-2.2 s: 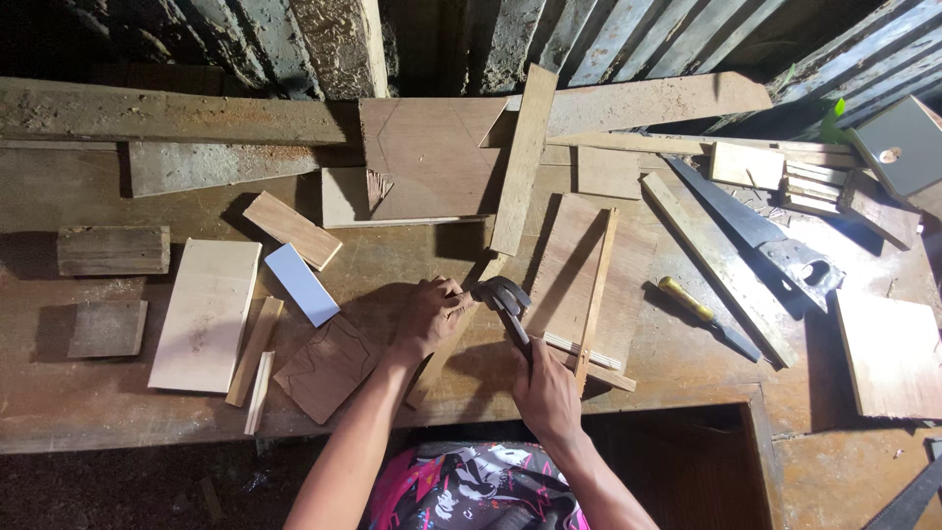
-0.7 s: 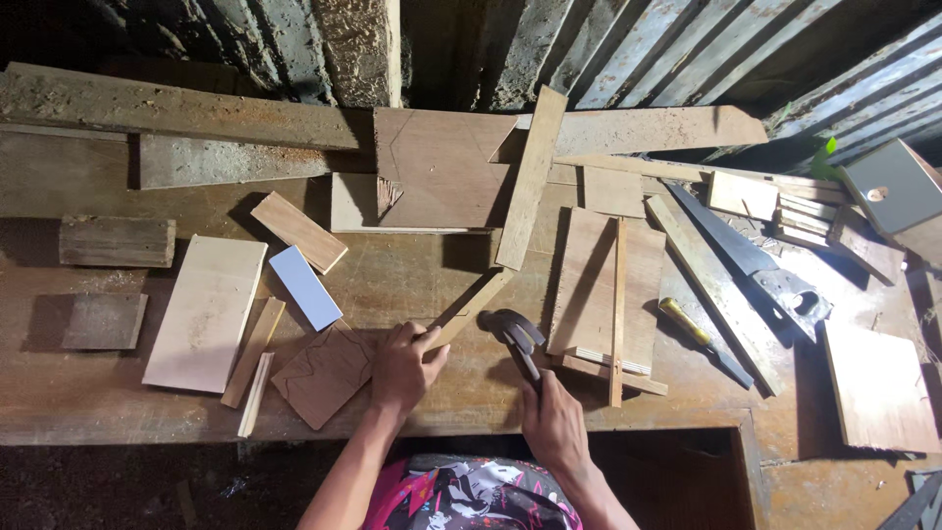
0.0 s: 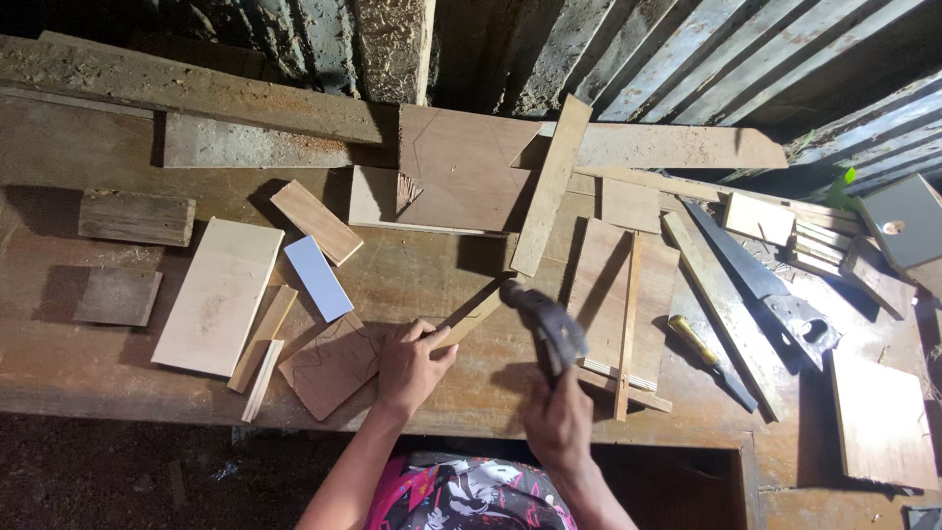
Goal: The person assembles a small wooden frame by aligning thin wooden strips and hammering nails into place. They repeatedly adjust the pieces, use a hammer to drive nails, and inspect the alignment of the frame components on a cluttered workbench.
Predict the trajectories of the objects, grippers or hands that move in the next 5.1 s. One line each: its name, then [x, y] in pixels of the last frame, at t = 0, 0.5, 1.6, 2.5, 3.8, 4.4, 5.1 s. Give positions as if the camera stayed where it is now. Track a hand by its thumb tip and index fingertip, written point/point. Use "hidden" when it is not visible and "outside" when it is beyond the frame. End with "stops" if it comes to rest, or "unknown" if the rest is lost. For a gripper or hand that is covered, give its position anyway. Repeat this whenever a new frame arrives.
claw hammer: [555, 350] [561, 351] [532, 352] [516, 349] [533, 403] [672, 414] [713, 372]
thin wooden strip with nails: [459, 324] [459, 324] [467, 310] [465, 315] [482, 333] [575, 350] [603, 324]
left hand: [455, 343]/[450, 326] [455, 345]/[448, 328] [456, 338]/[443, 325] [454, 345]/[445, 331] [467, 359]/[463, 357] [581, 350]/[564, 348] [614, 330]/[590, 326]
right hand: [537, 373]/[549, 362] [546, 376]/[558, 355] [533, 380]/[541, 381] [536, 400]/[546, 382] [538, 424]/[542, 434] [670, 426]/[659, 435] [713, 386]/[707, 399]

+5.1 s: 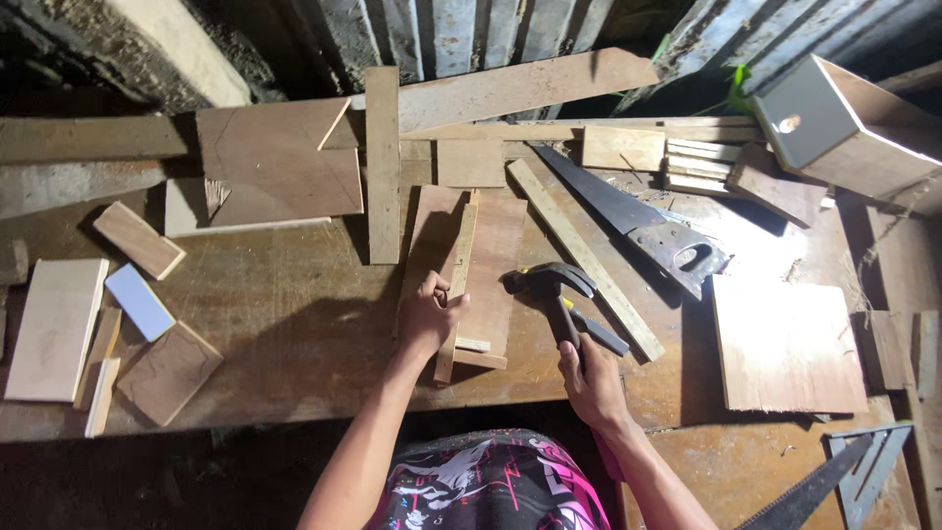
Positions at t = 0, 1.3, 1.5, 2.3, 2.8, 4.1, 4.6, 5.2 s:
claw hammer: [568, 327] [540, 288] [524, 281] [527, 269] [513, 287] [522, 270] stops
right hand: [563, 343]/[568, 356] [544, 312]/[552, 312] [530, 302]/[541, 300] [531, 294]/[540, 289] [524, 304]/[534, 293] [531, 294]/[543, 292] stops

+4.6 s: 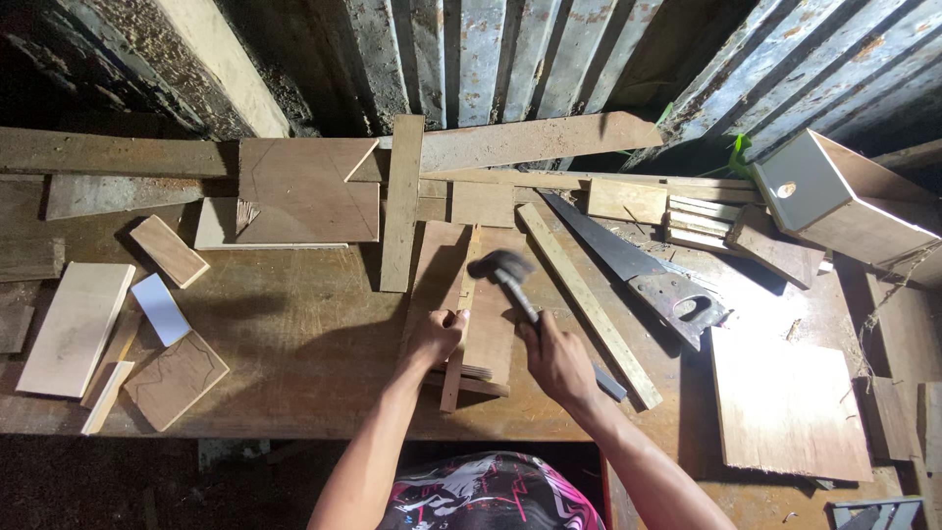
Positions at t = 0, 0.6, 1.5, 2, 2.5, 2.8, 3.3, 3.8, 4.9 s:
claw hammer: [523, 303] [522, 303] [517, 306] [533, 297] [513, 310] [513, 313] [547, 298] [517, 302] [528, 303]

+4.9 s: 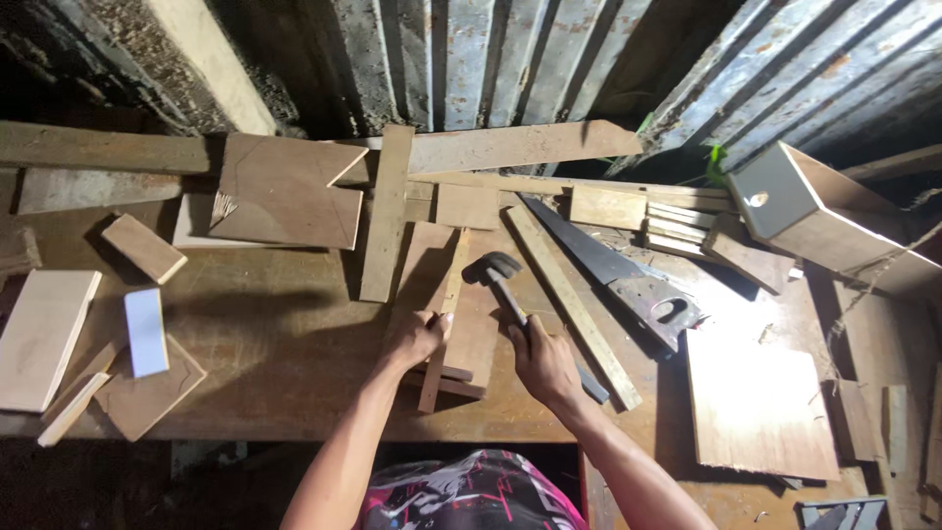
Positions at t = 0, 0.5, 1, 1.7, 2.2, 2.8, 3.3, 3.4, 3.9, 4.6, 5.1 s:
claw hammer: [512, 306] [521, 296] [520, 286] [499, 296] [524, 286] [513, 306] [510, 303] [518, 294] [541, 271] [593, 340] [573, 364]
thin wooden strip with nails: [445, 321] [445, 325] [445, 323] [444, 325] [444, 320] [448, 324] [446, 334] [446, 331] [438, 322] [427, 307] [426, 309]
plywood base with attached strip and blocks: [459, 309] [459, 309] [459, 309] [459, 309] [459, 309] [459, 309] [459, 309] [459, 309] [461, 314] [468, 288] [472, 295]
left hand: [447, 320]/[436, 337] [445, 320]/[451, 338] [448, 317]/[450, 332] [450, 317]/[455, 332] [451, 317]/[455, 329] [452, 321]/[457, 334] [453, 321]/[456, 338] [453, 322]/[457, 338] [437, 315]/[446, 325] [419, 294]/[436, 308] [419, 295]/[437, 310]
right hand: [512, 336]/[522, 334] [522, 321]/[530, 322] [517, 315]/[527, 311] [506, 325]/[517, 326] [520, 322]/[526, 317] [513, 333]/[521, 322] [514, 329]/[524, 327] [515, 326]/[528, 317] [541, 296]/[549, 302] [588, 344]/[580, 361] [562, 369]/[563, 380]

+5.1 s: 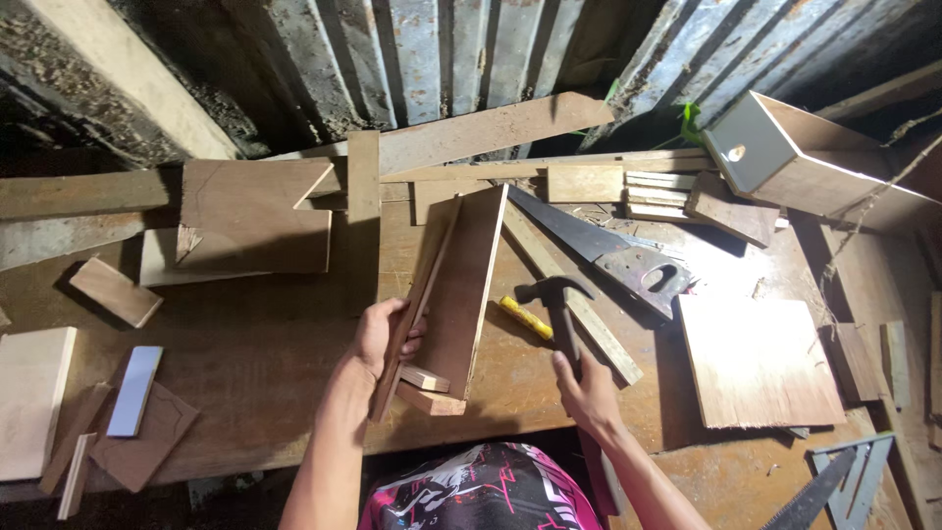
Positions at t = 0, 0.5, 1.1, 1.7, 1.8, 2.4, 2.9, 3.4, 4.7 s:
claw hammer: [568, 347] [523, 382] [530, 393] stops
thin wooden strip with nails: [411, 312] [406, 308] [402, 328] [343, 336] [334, 336] [340, 324] [365, 323] [367, 320] [350, 326]
plywood base with attached strip and blocks: [446, 300] [447, 295] [428, 310] [365, 307] [359, 306] [362, 314] [382, 323] [381, 320] [391, 324]
long pale wooden strip: [573, 296] [573, 296] [537, 256] [555, 244] [523, 273] [508, 311] [495, 315] [488, 309] [570, 304]
left hand: [402, 299]/[422, 311] [398, 297]/[415, 311] [394, 318]/[409, 329] [335, 324]/[354, 331] [323, 324]/[342, 332] [325, 324]/[343, 338] [359, 322]/[372, 342] [362, 323]/[375, 344] [342, 316]/[356, 338]
right hand: [556, 356]/[560, 365] [516, 393]/[533, 391] [570, 326]/[589, 301] [590, 311]/[596, 304] [582, 319]/[582, 301] [553, 325]/[523, 298] [516, 330]/[524, 307] [510, 324]/[528, 312] [584, 323]/[595, 335]

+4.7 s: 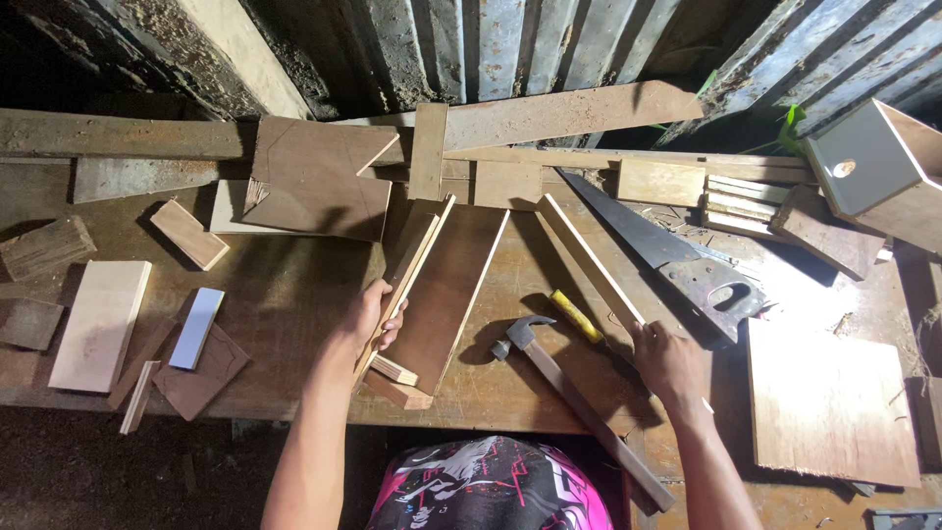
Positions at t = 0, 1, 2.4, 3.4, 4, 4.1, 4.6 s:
claw hammer: [571, 397] [571, 397] [571, 397] [584, 377] [619, 343] [621, 337] [636, 352]
thin wooden strip with nails: [396, 296] [444, 310] [377, 252] [418, 297] [456, 269] [455, 269] [445, 273]
plywood base with attached strip and blocks: [436, 299] [465, 328] [469, 314] [441, 301] [441, 301] [441, 301] [433, 303]
left hand: [389, 286]/[400, 309] [445, 319]/[432, 323] [378, 263]/[368, 255] [443, 312]/[421, 274] [481, 267]/[477, 250] [477, 268]/[475, 252] [468, 273]/[458, 263]
right hand: [637, 324]/[647, 338] [537, 306]/[541, 300] [530, 291]/[520, 283] [575, 390]/[593, 374] [608, 358]/[624, 358] [612, 350]/[638, 334] [505, 293]/[508, 290]

